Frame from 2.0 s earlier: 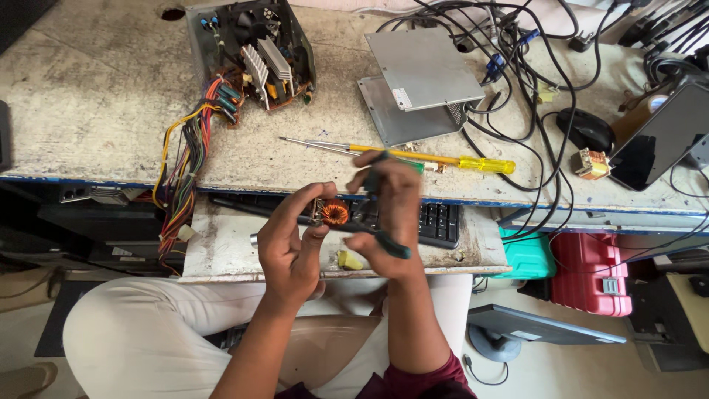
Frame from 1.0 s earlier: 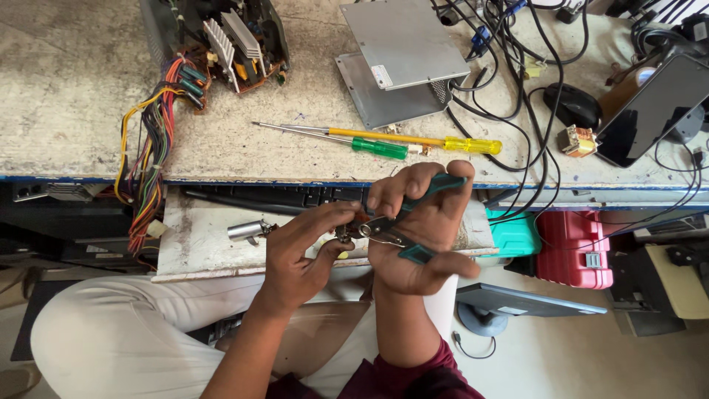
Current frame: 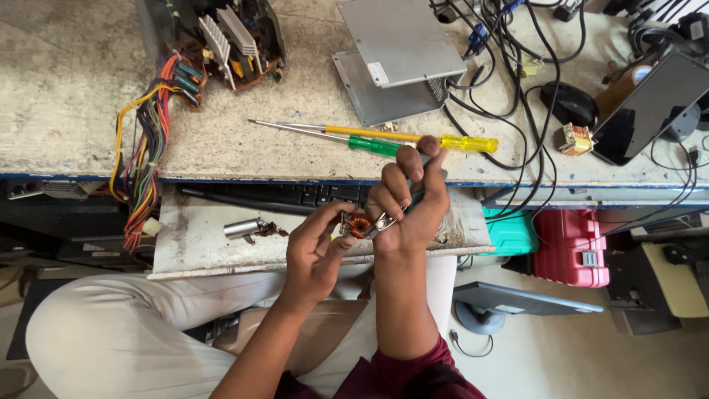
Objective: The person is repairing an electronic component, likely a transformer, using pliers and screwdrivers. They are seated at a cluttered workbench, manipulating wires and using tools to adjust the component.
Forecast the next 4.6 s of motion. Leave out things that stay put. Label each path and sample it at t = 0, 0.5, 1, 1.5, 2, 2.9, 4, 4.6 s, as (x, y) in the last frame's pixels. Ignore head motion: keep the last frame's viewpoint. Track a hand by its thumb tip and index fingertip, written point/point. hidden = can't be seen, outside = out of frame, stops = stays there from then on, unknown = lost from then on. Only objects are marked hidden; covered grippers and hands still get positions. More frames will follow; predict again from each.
teal-handled cutting pliers: (410, 203) (405, 216) (396, 218) (402, 220) (434, 226) (428, 223) (417, 215) (429, 204)
copper toroidal coil on a circuit board fragment: (357, 225) (357, 231) (349, 228) (354, 233) (370, 235) (369, 240) (348, 234) (360, 228)
left hand: (355, 237)/(352, 204) (358, 243)/(350, 203) (344, 241)/(342, 205) (356, 243)/(347, 210) (372, 250)/(363, 213) (371, 255)/(372, 215) (357, 238)/(347, 213) (377, 266)/(368, 210)
right hand: (451, 151)/(436, 151) (490, 262)/(460, 141) (472, 280)/(448, 146) (476, 249)/(437, 171) (493, 219)/(459, 197) (491, 207)/(461, 202) (467, 192)/(437, 180) (478, 177)/(456, 173)

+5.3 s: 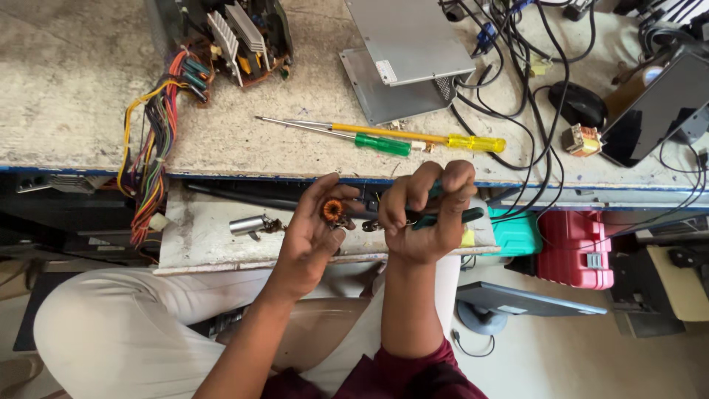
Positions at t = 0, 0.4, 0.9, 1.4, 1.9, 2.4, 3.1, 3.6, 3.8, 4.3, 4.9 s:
teal-handled cutting pliers: (423, 213) (411, 212) (407, 225) (411, 223) (410, 227) (413, 230) (401, 223) (381, 219) (383, 216) (396, 216) (407, 194)
copper toroidal coil on a circuit board fragment: (335, 212) (346, 227) (344, 231) (347, 235) (349, 244) (351, 253) (359, 245) (331, 236) (333, 232) (354, 245) (343, 200)
left hand: (346, 231)/(337, 175) (359, 251)/(344, 178) (352, 254)/(338, 183) (353, 260)/(343, 190) (355, 262)/(353, 201) (357, 274)/(370, 228) (360, 262)/(371, 231) (280, 179)/(338, 225) (283, 178)/(345, 224) (366, 270)/(371, 226) (361, 213)/(349, 183)
right hand: (473, 191)/(449, 184) (467, 188)/(421, 150) (461, 224)/(411, 192) (464, 223)/(432, 195) (449, 220)/(423, 207) (444, 215)/(429, 223) (429, 204)/(409, 199) (370, 223)/(375, 216) (376, 215)/(381, 207) (404, 205)/(406, 192) (426, 165)/(436, 159)

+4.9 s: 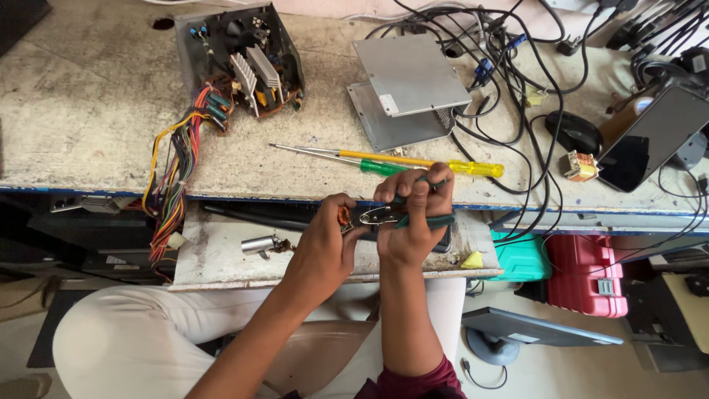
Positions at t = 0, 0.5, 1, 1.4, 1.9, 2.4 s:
teal-handled cutting pliers: (403, 212) (416, 212) (410, 222) (412, 229) (398, 245) (365, 244)
copper toroidal coil on a circuit board fragment: (345, 218) (345, 214) (356, 242) (352, 247) (344, 258) (322, 260)
left hand: (362, 231)/(350, 203) (365, 223)/(349, 193) (369, 269)/(371, 225) (365, 270)/(371, 235) (324, 231)/(357, 261) (320, 231)/(345, 236)
right hand: (420, 185)/(430, 180) (456, 198)/(466, 180) (449, 213)/(444, 158) (447, 220)/(433, 173) (416, 251)/(414, 223) (358, 258)/(383, 213)

